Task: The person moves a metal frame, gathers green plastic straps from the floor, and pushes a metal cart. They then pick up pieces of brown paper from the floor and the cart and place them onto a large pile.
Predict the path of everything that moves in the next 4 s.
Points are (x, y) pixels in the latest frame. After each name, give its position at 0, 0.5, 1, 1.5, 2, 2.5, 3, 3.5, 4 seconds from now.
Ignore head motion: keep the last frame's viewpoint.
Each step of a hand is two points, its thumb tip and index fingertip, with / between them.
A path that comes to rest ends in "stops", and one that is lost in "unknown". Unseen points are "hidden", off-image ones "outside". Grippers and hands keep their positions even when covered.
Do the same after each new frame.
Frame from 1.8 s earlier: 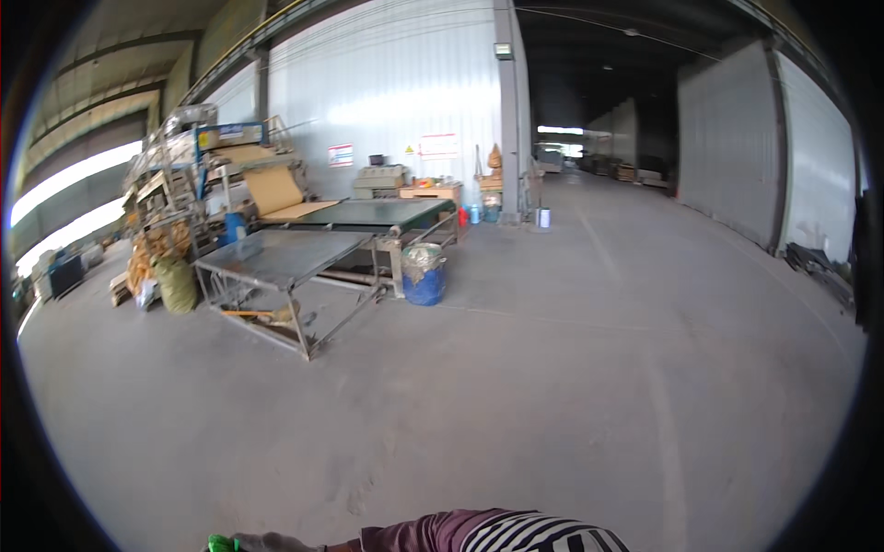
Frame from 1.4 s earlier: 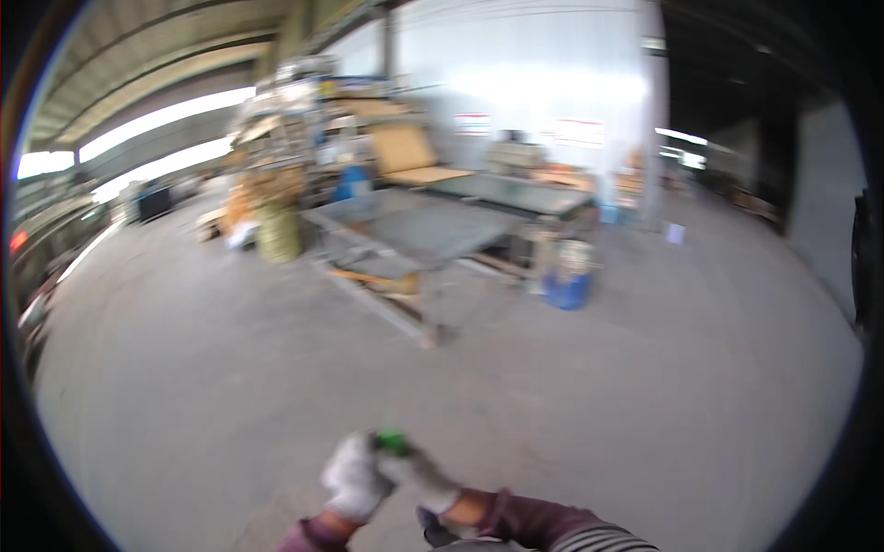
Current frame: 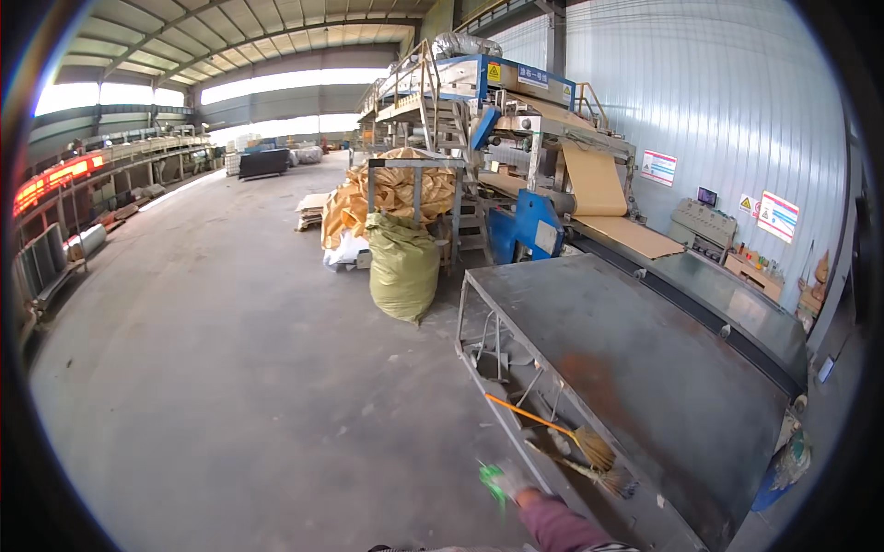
bundle of green plastic straps: (492, 479) (469, 391) (415, 278) (413, 203) hidden hidden hidden hidden hidden
left hand: outside (316, 371)/(315, 375) (281, 371)/(279, 374) (304, 274)/(304, 278) (287, 311)/(287, 317) (258, 270)/(256, 278) (226, 286)/(225, 294) (175, 281)/(176, 285) (148, 299)/(149, 303)
right hand: (484, 481)/(486, 475) (470, 389)/(477, 388) (418, 273)/(422, 273) (413, 203)/(416, 200) (372, 244)/(374, 247) (335, 229)/(338, 232) (257, 237)/(257, 240) (221, 247)/(224, 248) (159, 260)/(163, 261)

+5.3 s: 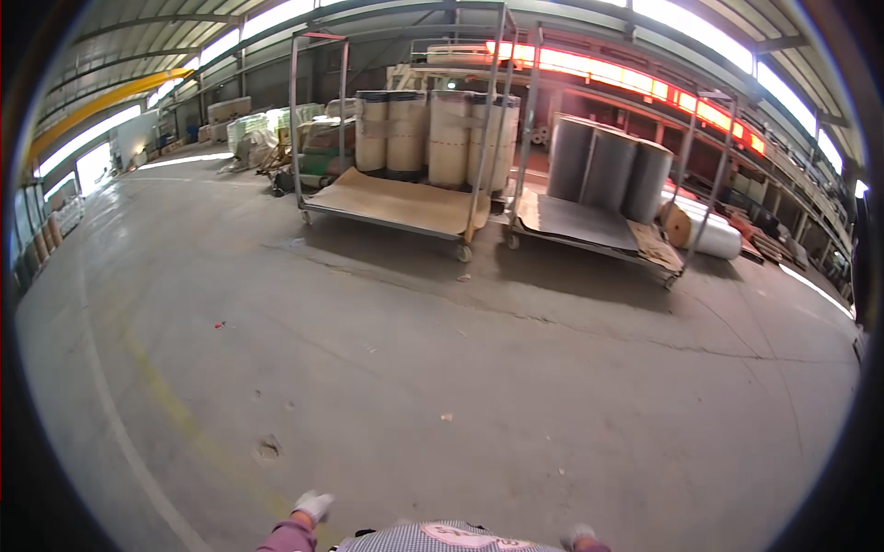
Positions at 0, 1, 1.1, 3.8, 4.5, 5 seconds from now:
metal cart with tall posts and gray sheet lining: (594, 229) (594, 229) (594, 229) (542, 153) (559, 168) (583, 184)
left hand: (325, 504)/(319, 509) (395, 245)/(396, 250) (398, 233)/(398, 238) (524, 148)/(530, 151) (545, 162)/(552, 166) (616, 214)/(619, 213)
right hand: (559, 532)/(557, 532) (502, 275)/(508, 285) (507, 283)/(513, 292) (557, 229)/(560, 235) (540, 252)/(536, 257) (624, 193)/(644, 193)

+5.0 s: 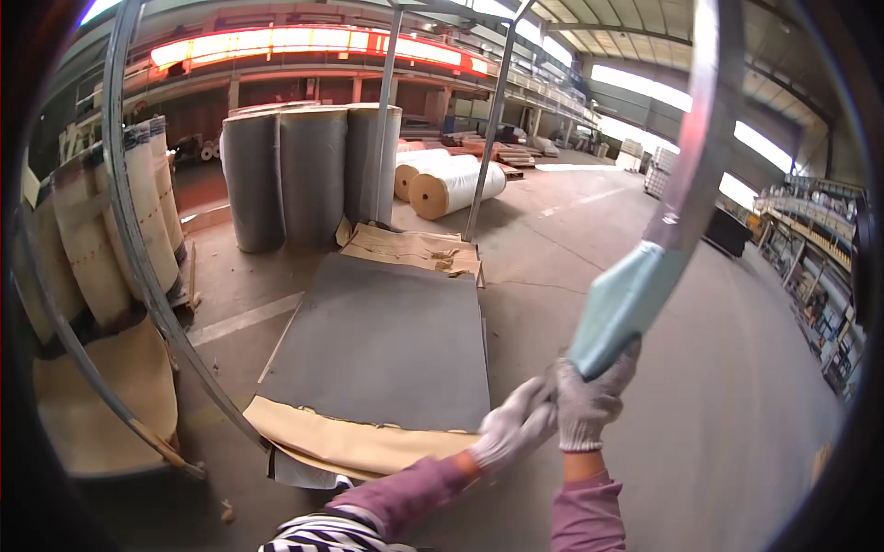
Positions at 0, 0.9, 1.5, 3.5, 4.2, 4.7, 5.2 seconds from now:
metal cart with tall posts and gray sheet lining: (384, 342) (708, 399) (761, 391) hidden (783, 321) (760, 353) (765, 327)
left hand: (546, 411)/(535, 384) (722, 428)/(706, 398) (769, 353)/(764, 344) unknown
right hand: (567, 359)/(635, 342) (662, 533)/(661, 526) (752, 529)/(750, 528) (767, 314)/(767, 318) (752, 295)/(750, 297) (759, 298)/(760, 303) (745, 269)/(742, 268)

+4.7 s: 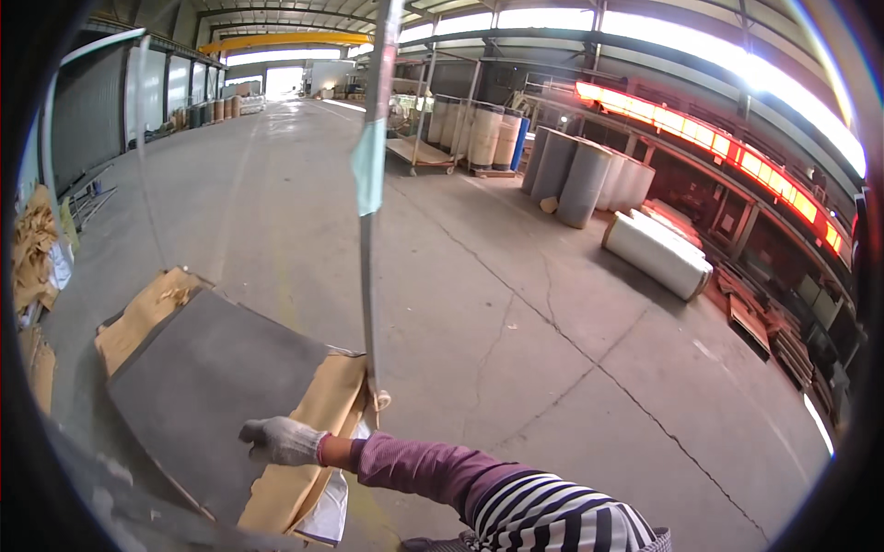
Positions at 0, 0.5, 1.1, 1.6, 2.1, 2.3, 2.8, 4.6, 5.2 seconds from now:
metal cart with tall posts and gray sheet lining: (221, 393) (196, 495) hidden hidden hidden (149, 547) hidden hidden hidden
right hand: (256, 455)/(247, 439) (379, 264)/(389, 245) (261, 305)/(228, 287) (121, 369)/(106, 358) unknown

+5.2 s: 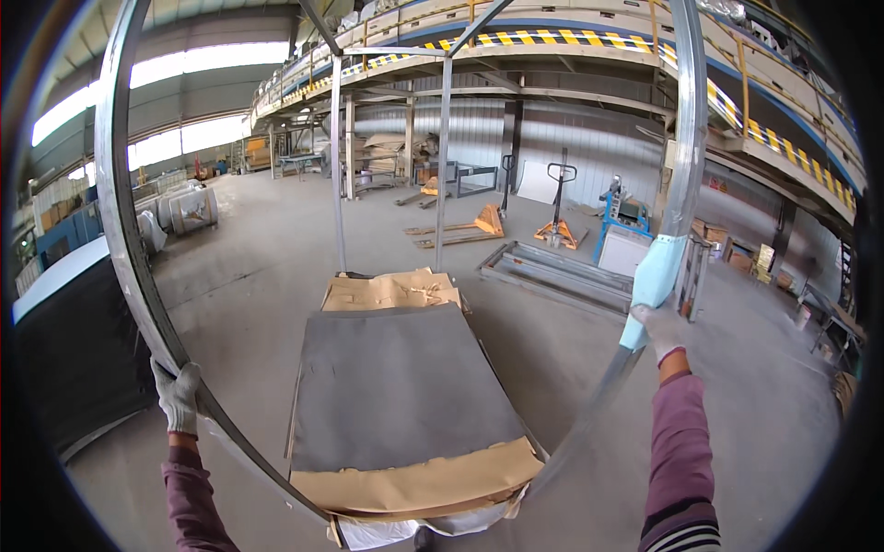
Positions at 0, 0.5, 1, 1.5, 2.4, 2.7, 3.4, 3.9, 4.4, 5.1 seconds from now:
metal cart with tall posts and gray sheet lining: (394, 384) (379, 275) (376, 220) (364, 195) (343, 173) (336, 169) (321, 166) (310, 165) (303, 162) (297, 159)
left hand: (185, 367)/(164, 348) (233, 304)/(203, 297) (261, 246)/(242, 242) (275, 214)/(259, 212) (291, 186)/(280, 184) (287, 178)/(278, 177) (279, 171)/(274, 170) (275, 168)/(271, 167) (264, 169)/(260, 168) (264, 164)/(261, 164)
right hand: (635, 307)/(656, 286) (554, 235)/(574, 228) (489, 200)/(499, 196) (446, 181)/(457, 176) (403, 161)/(411, 159) (385, 157)/(393, 154) (357, 156)/(365, 154) (345, 156)/(352, 155) (330, 153)/(338, 151) (321, 150)/(326, 149)

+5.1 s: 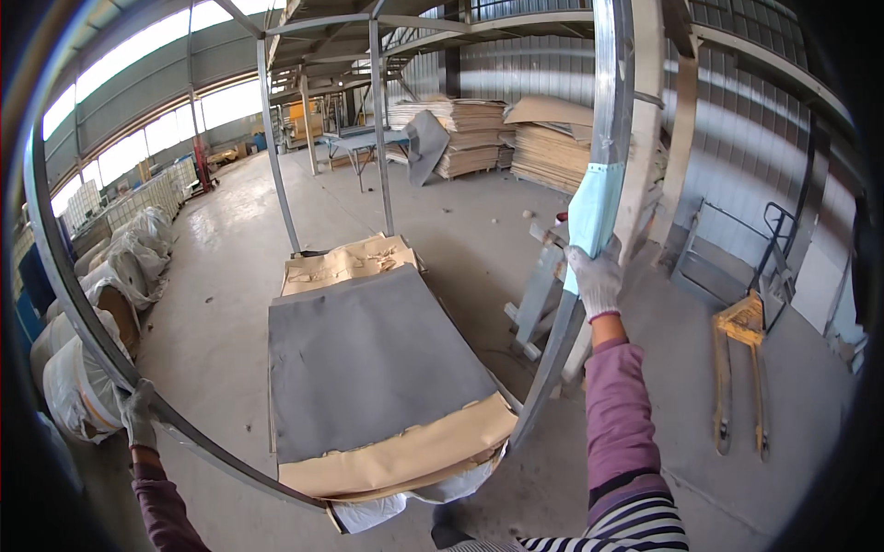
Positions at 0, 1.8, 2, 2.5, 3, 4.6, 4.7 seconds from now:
metal cart with tall posts and gray sheet lining: (370, 362) (377, 160) (360, 172) (371, 203) (384, 211) hidden (334, 155)
left hand: (143, 383)/(131, 373) (350, 196)/(338, 181) (271, 238)/(262, 231) (271, 191)/(266, 191) (267, 166)/(260, 167) unknown
right hand: (571, 252)/(605, 239) (369, 161)/(387, 147) (406, 149)/(423, 138) (475, 158)/(485, 158) (432, 218)/(438, 215) (317, 192)/(320, 194) (314, 191)/(318, 193)

